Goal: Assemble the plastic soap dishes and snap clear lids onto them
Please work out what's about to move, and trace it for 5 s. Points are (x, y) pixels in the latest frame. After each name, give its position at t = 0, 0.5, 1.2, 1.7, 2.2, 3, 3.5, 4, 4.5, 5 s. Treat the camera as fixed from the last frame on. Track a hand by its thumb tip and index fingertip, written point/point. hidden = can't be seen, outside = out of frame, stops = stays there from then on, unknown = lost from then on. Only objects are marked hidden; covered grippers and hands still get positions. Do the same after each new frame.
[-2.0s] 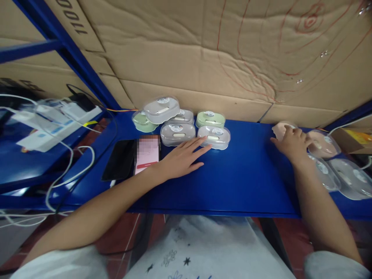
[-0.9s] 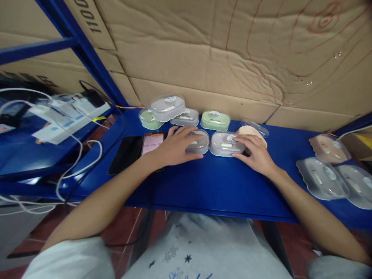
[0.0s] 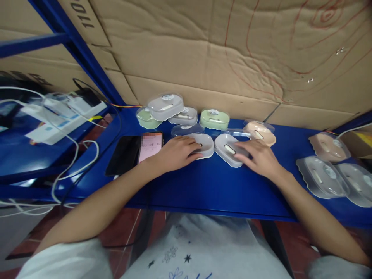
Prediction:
grey soap dish body: (198, 146) (206, 145) (208, 142) (208, 150) stops
grey soap dish body: (230, 150) (238, 141) (255, 156) stops
grey soap dish body: (165, 106) (165, 106) (165, 106) (167, 107) (179, 110) (186, 115) (203, 127) (208, 131) (249, 124) (262, 120)
green soap dish body: (214, 119) (214, 119) (214, 119) (214, 119) (214, 120) (220, 124) (226, 122) (220, 114) (220, 114) (221, 121)
peach soap dish body: (260, 133) (260, 133) (261, 135) (260, 137) (281, 137) stops
clear plastic lid: (214, 116) (214, 116) (214, 116) (214, 116) (215, 117) (222, 112) stops
left hand: (202, 156)/(200, 150) (205, 150)/(209, 148) (193, 141)/(203, 138) (175, 118)/(167, 100) (176, 116)/(171, 102) (187, 125)/(175, 104) (199, 141)/(198, 126) (203, 143)/(201, 120) (175, 121)/(178, 110) (184, 121)/(181, 107)
right hand: (235, 155)/(233, 145) (259, 136)/(250, 133) (259, 141)/(256, 135) (265, 133)/(263, 133) (220, 126)/(217, 113) (218, 124)/(215, 114) (227, 121)/(221, 110) (210, 130)/(206, 131) (244, 111)/(237, 112) (217, 118)/(208, 110)

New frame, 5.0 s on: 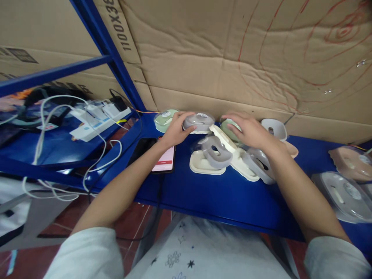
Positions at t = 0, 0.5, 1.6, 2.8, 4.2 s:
grey soap dish body: (199, 122) (212, 127) (211, 144) stops
grey soap dish body: (341, 198) (341, 198) (313, 176) (303, 158) (272, 133)
green soap dish body: (166, 121) (166, 121) (179, 122) (188, 124) (207, 123)
clear plastic lid: (344, 193) (344, 193) (315, 172) (311, 151) (309, 151)
clear plastic lid: (166, 118) (166, 118) (179, 119) (188, 121) hidden
left hand: (196, 128)/(194, 114) (207, 138)/(202, 113) (177, 120)/(173, 114) (188, 134)/(189, 128) (197, 121)/(202, 126)
right hand: (228, 126)/(219, 118) (222, 126)/(216, 113) (306, 169)/(311, 159) (302, 162)/(300, 153) (219, 129)/(210, 110)

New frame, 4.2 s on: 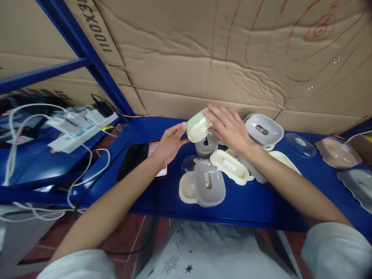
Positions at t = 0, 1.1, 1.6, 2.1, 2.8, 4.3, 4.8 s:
green soap dish body: (199, 124) (204, 124) (201, 127) (200, 125) (202, 122) (180, 124) (177, 123)
peach soap dish body: (338, 153) (338, 153) (338, 153) (338, 153) (338, 153) (314, 145) (318, 139)
cream soap dish tray: hidden hidden hidden hidden (209, 135) (218, 140) (218, 140)
left hand: (188, 122)/(194, 127) (200, 131)/(198, 138) (194, 127)/(190, 141) (203, 135)/(205, 133) (192, 125)/(194, 126) (192, 136)/(192, 125) (193, 137)/(194, 128)
right hand: (212, 129)/(201, 110) (212, 128)/(209, 124) (209, 128)/(209, 126) (209, 129)/(203, 124) (218, 134)/(209, 135) (303, 139)/(317, 130) unknown

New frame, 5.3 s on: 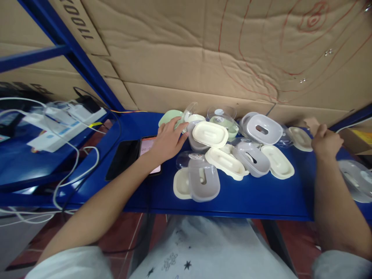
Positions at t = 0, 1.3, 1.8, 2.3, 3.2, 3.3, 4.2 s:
grey soap dish body: (357, 180) (357, 180) hidden hidden (195, 122) (195, 121) (216, 107)
peach soap dish body: (314, 126) (258, 128) stops
clear plastic lid: (359, 177) (359, 177) hidden hidden hidden (224, 111) hidden
left hand: (187, 134)/(188, 124) (189, 135)/(190, 125) (184, 131)/(183, 120) (196, 139)/(193, 115) (193, 133)/(184, 109) (193, 132)/(182, 109) (189, 133)/(187, 121)
right hand: (321, 128)/(316, 133) (303, 127)/(301, 124) unknown

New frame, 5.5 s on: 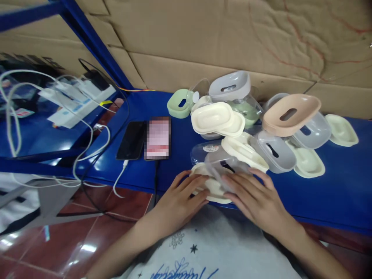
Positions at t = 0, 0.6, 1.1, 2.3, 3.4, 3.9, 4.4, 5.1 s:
grey soap dish body: (228, 170) (216, 180) (209, 183) (210, 182) (218, 189) (286, 185) outside outside
cream soap dish tray: (244, 153) (244, 153) (240, 145) (237, 153) (259, 174) (259, 174) (259, 174) (225, 172)
cream soap dish tray: (212, 118) (212, 118) (212, 118) (212, 118) (212, 118) (186, 141) (204, 170) (194, 160)
clear plastic lid: (206, 151) (206, 151) (206, 151) (212, 177) (217, 185) (283, 180) outside outside
left hand: (205, 199)/(211, 193) (205, 199)/(210, 187) (204, 198)/(205, 191) (206, 202)/(205, 175) (204, 202)/(207, 184) (195, 180)/(194, 161) (196, 185)/(199, 183) (186, 177)/(191, 174)
right hand: (231, 197)/(221, 180) (230, 206)/(211, 197) (227, 180)/(217, 157) (232, 198)/(218, 187) (250, 210)/(257, 188) unknown

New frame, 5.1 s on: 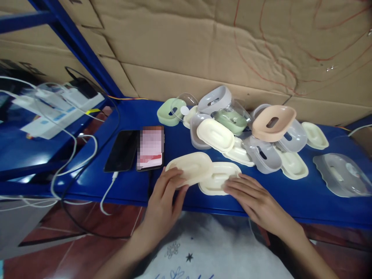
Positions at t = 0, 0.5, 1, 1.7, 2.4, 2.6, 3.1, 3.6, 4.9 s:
grey soap dish body: (263, 154) (263, 154) (263, 156) (222, 189) (220, 193) (219, 193) (218, 192) (218, 193) (235, 192)
clear plastic lid: hidden hidden hidden (259, 151) (256, 153) (255, 159) (220, 190) (220, 190) (238, 189)
left hand: (182, 186)/(187, 183) (184, 183)/(190, 176) (206, 205)/(207, 197) (203, 203)/(210, 184) (204, 209)/(208, 193) (203, 210)/(207, 187) (204, 212)/(206, 181) (203, 212)/(208, 188) (203, 214)/(206, 187)
right hand: (240, 197)/(222, 187) (251, 178)/(241, 166) (256, 165)/(264, 153) (235, 209)/(226, 201) (259, 168)/(260, 151) (264, 176)/(264, 160) (236, 212)/(228, 208) (233, 209)/(221, 202) (253, 208)/(255, 197)

